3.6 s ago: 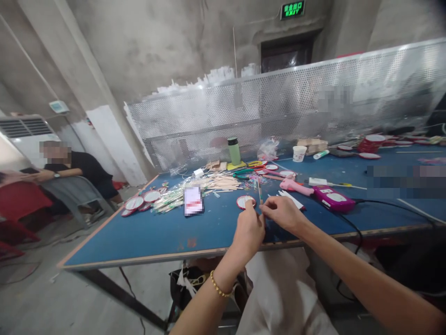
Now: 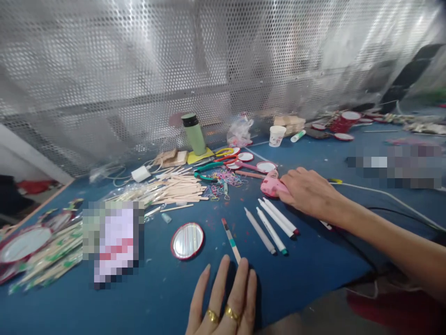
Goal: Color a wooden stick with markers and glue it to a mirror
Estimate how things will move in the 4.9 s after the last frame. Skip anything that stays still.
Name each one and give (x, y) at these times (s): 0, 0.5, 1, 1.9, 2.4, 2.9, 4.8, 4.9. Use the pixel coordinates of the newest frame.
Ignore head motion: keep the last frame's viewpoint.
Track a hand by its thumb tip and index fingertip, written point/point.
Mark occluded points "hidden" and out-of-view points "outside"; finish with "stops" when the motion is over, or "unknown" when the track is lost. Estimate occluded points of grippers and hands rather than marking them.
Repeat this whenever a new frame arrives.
pink hot glue gun: (277, 187) (286, 209) (302, 250) (276, 250) (272, 251) (272, 251) hidden hidden
left hand: (253, 307)/(256, 275) (262, 316)/(250, 274) (255, 326)/(241, 282) (259, 317)/(243, 277) (262, 318)/(244, 277) (260, 318)/(243, 278) (246, 311)/(242, 277) (247, 311)/(242, 278)

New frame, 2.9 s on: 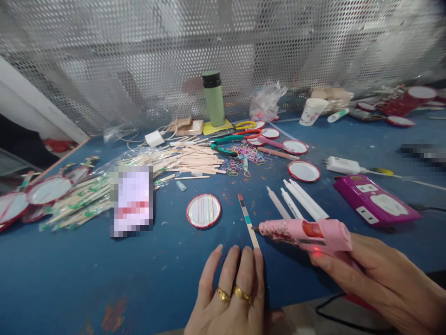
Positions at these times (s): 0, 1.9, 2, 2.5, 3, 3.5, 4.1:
pink hot glue gun: (311, 235) hidden hidden (408, 225) (332, 164) (303, 168) (313, 175)
left hand: (279, 295)/(261, 254) (263, 285)/(260, 254) (263, 286)/(260, 254) (262, 284)/(260, 255) (272, 294)/(262, 255) (276, 322)/(262, 268) (201, 227)/(200, 200)

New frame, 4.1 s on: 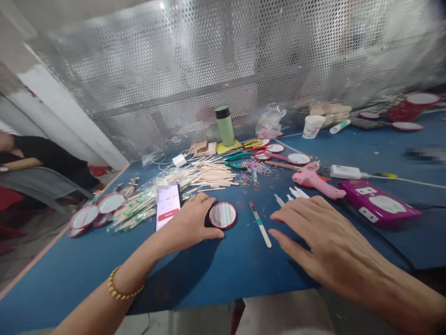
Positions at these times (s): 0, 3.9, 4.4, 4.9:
round red-rimmed mirror: (223, 216) (271, 247) stops
left hand: (222, 228)/(219, 207) (252, 243)/(257, 228) (255, 244)/(258, 228) (273, 263)/(259, 228)

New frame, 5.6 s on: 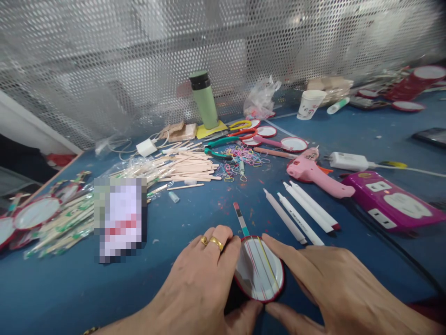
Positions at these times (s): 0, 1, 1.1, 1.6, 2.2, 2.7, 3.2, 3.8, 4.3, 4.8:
right hand: (279, 279)/(262, 243) (275, 279)/(261, 243) (277, 282)/(261, 244) (276, 281)/(259, 243) (277, 288)/(258, 245) stops

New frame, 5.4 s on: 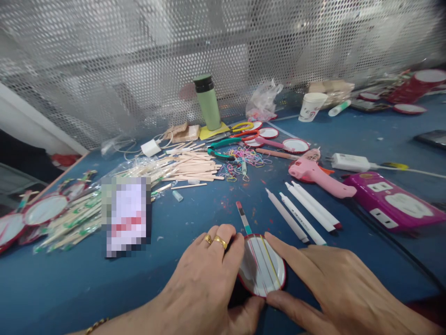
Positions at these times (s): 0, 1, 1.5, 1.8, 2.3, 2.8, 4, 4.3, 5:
left hand: (248, 284)/(249, 245) (249, 285)/(249, 247) (250, 284)/(250, 243) (250, 285)/(247, 246) (252, 285)/(249, 246) (251, 287)/(247, 250) (247, 287)/(247, 241) (250, 286)/(247, 238) (196, 209)/(205, 203)
right hand: (281, 282)/(265, 241) (278, 281)/(266, 244) (279, 280)/(260, 243) (284, 285)/(266, 241) (275, 284)/(254, 248) (281, 288)/(265, 241) (278, 287)/(265, 241) (270, 288)/(262, 242) (284, 279)/(261, 246)

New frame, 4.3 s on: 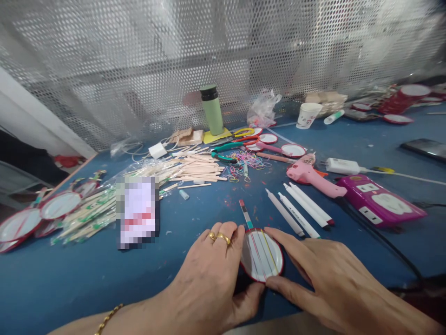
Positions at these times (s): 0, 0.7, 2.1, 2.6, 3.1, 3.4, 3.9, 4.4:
green-handled pliers: (224, 152) (224, 152) (220, 146) (234, 177) (221, 191) (212, 199) (210, 201) (211, 202)
small plain wooden stick: hidden hidden hidden hidden hidden (183, 179) (188, 182) (191, 186)
left hand: (252, 274)/(249, 230) (203, 204)/(211, 200) (185, 191)/(191, 193) (175, 180)/(183, 185) (171, 187)/(182, 192) (172, 190)/(184, 195) (178, 195)/(183, 206) (181, 195)/(188, 205)
right hand: (270, 272)/(262, 235) (282, 263)/(261, 237) (225, 153)/(227, 150) (227, 177)/(240, 197) unknown

